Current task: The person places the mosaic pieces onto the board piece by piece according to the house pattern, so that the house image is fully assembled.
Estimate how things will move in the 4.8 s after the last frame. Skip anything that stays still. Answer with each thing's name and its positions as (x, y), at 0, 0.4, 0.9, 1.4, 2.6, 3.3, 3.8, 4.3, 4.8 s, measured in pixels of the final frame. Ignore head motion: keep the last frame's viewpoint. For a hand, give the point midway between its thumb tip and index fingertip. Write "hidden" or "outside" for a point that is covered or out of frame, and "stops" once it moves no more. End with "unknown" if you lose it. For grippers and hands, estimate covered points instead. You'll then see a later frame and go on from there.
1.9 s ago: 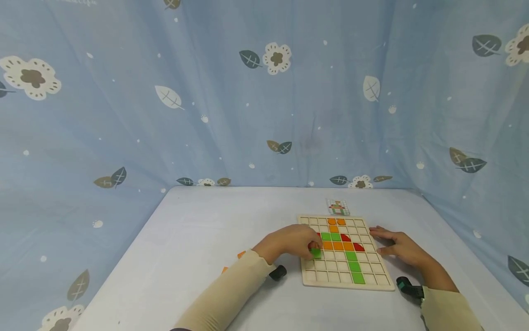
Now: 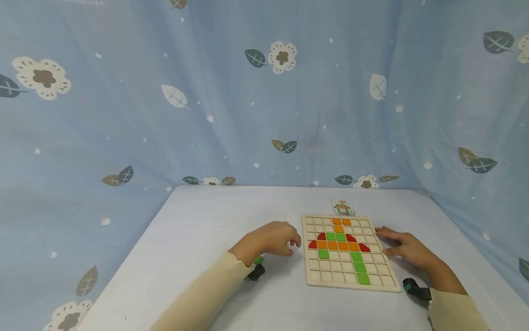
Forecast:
green square tile: (260, 260) (260, 260) (260, 260) (257, 258) (274, 254) (297, 256) (313, 255) (317, 260) (322, 263)
left hand: (293, 254) (283, 259) (265, 262) (255, 264) (272, 259) (295, 261) (312, 260) (318, 267) (321, 270)

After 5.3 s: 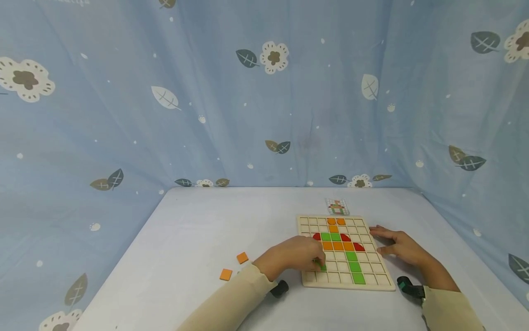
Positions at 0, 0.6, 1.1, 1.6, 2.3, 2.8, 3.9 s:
left hand: (319, 274) (319, 273) (311, 269) (288, 262) (263, 262) (250, 270) (240, 284)

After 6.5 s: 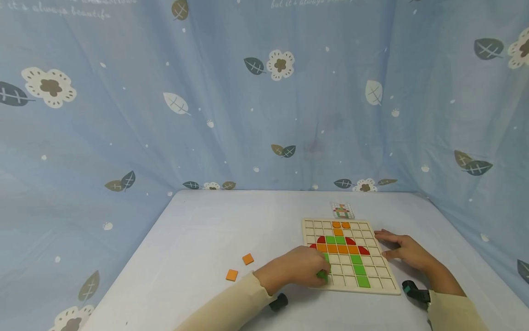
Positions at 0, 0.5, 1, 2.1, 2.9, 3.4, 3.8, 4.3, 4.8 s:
left hand: (323, 284) (327, 285) (328, 287) (311, 277) (274, 267) (262, 266) (252, 265) stops

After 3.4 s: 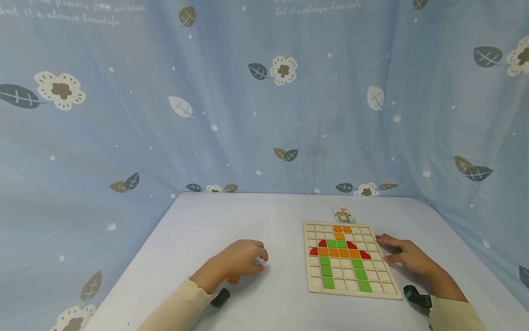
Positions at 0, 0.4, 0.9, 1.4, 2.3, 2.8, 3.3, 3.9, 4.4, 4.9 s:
orange square tile: (249, 261) (249, 261) (249, 262) (251, 260) (280, 257) (302, 261) (321, 267) (342, 276) (349, 281) (353, 284)
left hand: (263, 268) (254, 267) (249, 268) (251, 266) (280, 263) (302, 267) (322, 275) (341, 284) (350, 289) (354, 293)

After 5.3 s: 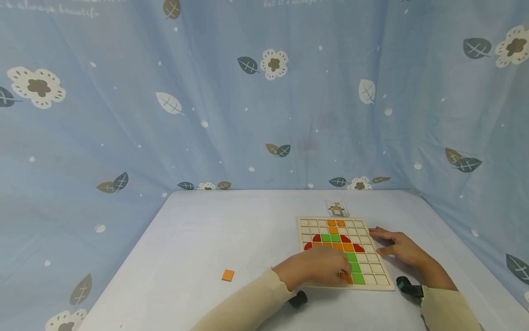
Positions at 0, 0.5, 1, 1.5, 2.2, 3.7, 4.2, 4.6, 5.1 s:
orange square tile: (228, 275) (228, 275) hidden hidden hidden (244, 263) (263, 258) (278, 258) (299, 262)
left hand: (346, 286) (316, 275) (283, 268) (262, 267) (236, 274) (244, 270) (261, 264) (276, 264) (298, 270)

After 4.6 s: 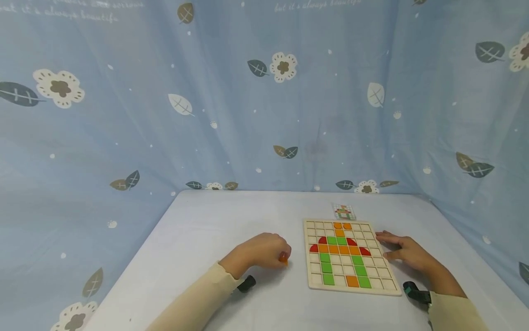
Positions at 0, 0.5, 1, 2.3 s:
orange square tile: (283, 258) (304, 263) (325, 268) (342, 278)
left hand: (282, 265) (303, 271) (327, 276) (343, 287)

